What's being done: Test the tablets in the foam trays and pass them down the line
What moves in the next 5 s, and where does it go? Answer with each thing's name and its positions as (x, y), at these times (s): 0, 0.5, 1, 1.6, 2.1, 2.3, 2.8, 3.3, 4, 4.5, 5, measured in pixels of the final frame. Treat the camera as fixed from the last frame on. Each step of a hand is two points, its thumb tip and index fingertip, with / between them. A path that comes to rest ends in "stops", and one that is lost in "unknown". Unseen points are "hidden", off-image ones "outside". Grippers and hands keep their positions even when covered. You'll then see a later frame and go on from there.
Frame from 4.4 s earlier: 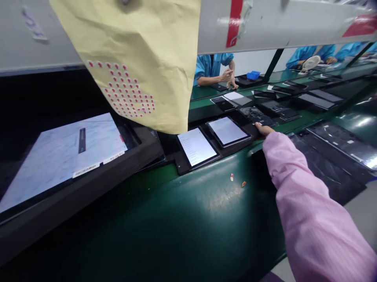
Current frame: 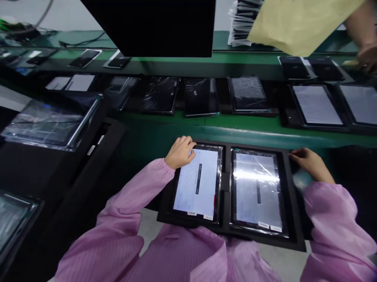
tablet in protective film: (197, 182) (197, 184) (193, 191) (187, 193) (183, 194) (187, 193) (190, 194) (189, 192) (203, 181) stops
tablet in protective film: (257, 191) (257, 191) (257, 191) (257, 191) (257, 191) (257, 191) (257, 191) (257, 191) (257, 191) (258, 190) (301, 199)
small red and white memory card: (276, 156) (260, 158) (235, 161) (206, 159) (203, 162) (204, 161) (207, 164) (202, 154) (198, 144) stops
small orange memory card: (299, 168) (299, 168) hidden hidden hidden hidden hidden hidden (304, 167) (317, 167) outside
left hand: (193, 151)/(196, 146) (193, 143)/(194, 150) (189, 157)/(193, 166) (183, 155)/(172, 156) (174, 158)/(163, 160) (178, 188)/(168, 160) (178, 185)/(174, 156) (166, 141)/(175, 147) (202, 128)/(204, 136) (263, 158)/(252, 154) (317, 167)/(326, 176)

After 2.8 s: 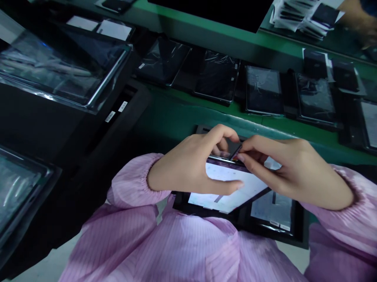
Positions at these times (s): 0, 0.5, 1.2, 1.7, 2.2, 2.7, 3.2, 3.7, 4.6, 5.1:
tablet in protective film: (224, 186) (225, 185) (223, 173) stops
tablet in protective film: (273, 198) (273, 198) (273, 198) (273, 190) (334, 211) (339, 216) (336, 217) (342, 218) (336, 217) (288, 171)
small red and white memory card: (237, 157) (230, 146) (222, 134) stops
small orange memory card: hidden hidden (319, 177) (339, 180) outside outside outside outside (319, 144) (298, 129)
left hand: (240, 180)/(238, 147) (232, 126)/(234, 135) (241, 117)/(237, 126) (288, 162)/(276, 155) outside outside outside outside outside/(376, 197) (286, 121)/(298, 129)
right hand: (242, 159)/(243, 163) (237, 155)/(236, 161) (319, 178)/(324, 180) (341, 179)/(342, 181) outside outside outside outside outside (335, 159)/(323, 151)

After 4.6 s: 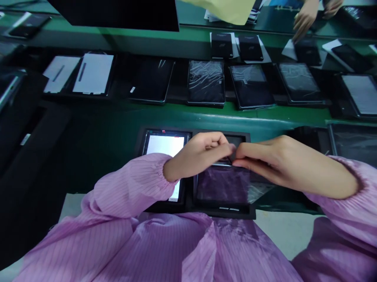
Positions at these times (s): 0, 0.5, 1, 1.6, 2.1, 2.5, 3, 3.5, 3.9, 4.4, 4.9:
tablet in protective film: (164, 166) (164, 166) (164, 166) (161, 171) (140, 174) (134, 180) (147, 177) (165, 138) stops
tablet in protective film: (230, 185) (222, 152) (224, 152) (219, 151) stops
small red and white memory card: (163, 132) (163, 132) (163, 132) (163, 132) (148, 138) (137, 146) (142, 140) (263, 148) hidden hidden hidden
small orange memory card: (227, 123) (220, 112) (223, 112) (220, 116) stops
left hand: (236, 152)/(227, 159) (198, 108)/(213, 113) (204, 105)/(209, 106) (149, 137)/(150, 140) (111, 120)/(118, 139) (99, 129)/(113, 135) (104, 134)/(126, 143) (140, 97)/(153, 104) (187, 112)/(184, 106) (211, 115)/(212, 123) (209, 113)/(214, 120)
right hand: (240, 166)/(245, 167) (251, 131)/(248, 126) (253, 131)/(249, 128) (171, 136)/(175, 139) (128, 139)/(139, 140) (116, 145)/(124, 151) (127, 141)/(133, 143) (269, 142)/(271, 149) (226, 113)/(229, 115) (216, 116)/(220, 118) (216, 116)/(219, 118)

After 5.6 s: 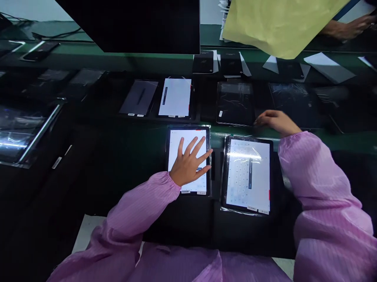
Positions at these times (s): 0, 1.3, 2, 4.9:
black foam tray: (215, 200) (215, 200) (215, 200) (202, 153)
tablet in protective film: (188, 161) (188, 161) (188, 161) (164, 125)
tablet in protective film: (248, 175) (248, 175) (248, 175) (218, 135)
left hand: (209, 166)/(212, 151) (187, 147)/(190, 140) (189, 144)/(191, 134) unknown
right hand: (258, 120)/(258, 121) (267, 163)/(265, 152) (259, 163)/(259, 147) (211, 185)/(219, 178)

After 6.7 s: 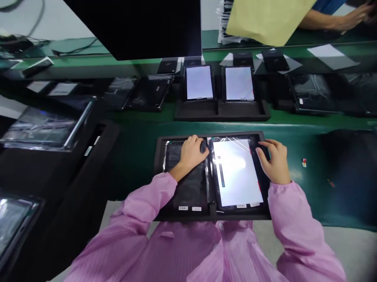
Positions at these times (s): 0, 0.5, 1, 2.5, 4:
tablet in protective film: (237, 173) (236, 172) (240, 172) (246, 155) (246, 155)
left hand: (206, 146)/(204, 141) (206, 150)/(207, 144) (222, 162)/(224, 144) (177, 169)/(175, 169) (178, 147)/(178, 145)
right hand: (257, 148)/(256, 144) (253, 140)/(251, 146) (255, 152)/(262, 138) (263, 160)/(256, 146) (250, 139)/(246, 128)

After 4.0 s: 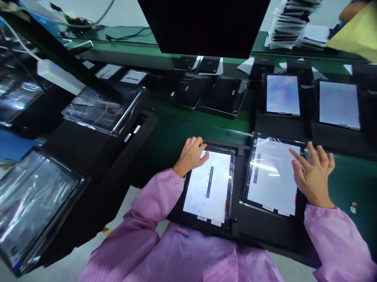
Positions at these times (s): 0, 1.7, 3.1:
tablet in protective film: (209, 186) (220, 194) (200, 201)
small red and white memory card: (353, 208) hidden (207, 177)
left hand: (209, 153)/(207, 149) (216, 185)/(230, 185) (212, 162)/(196, 154)

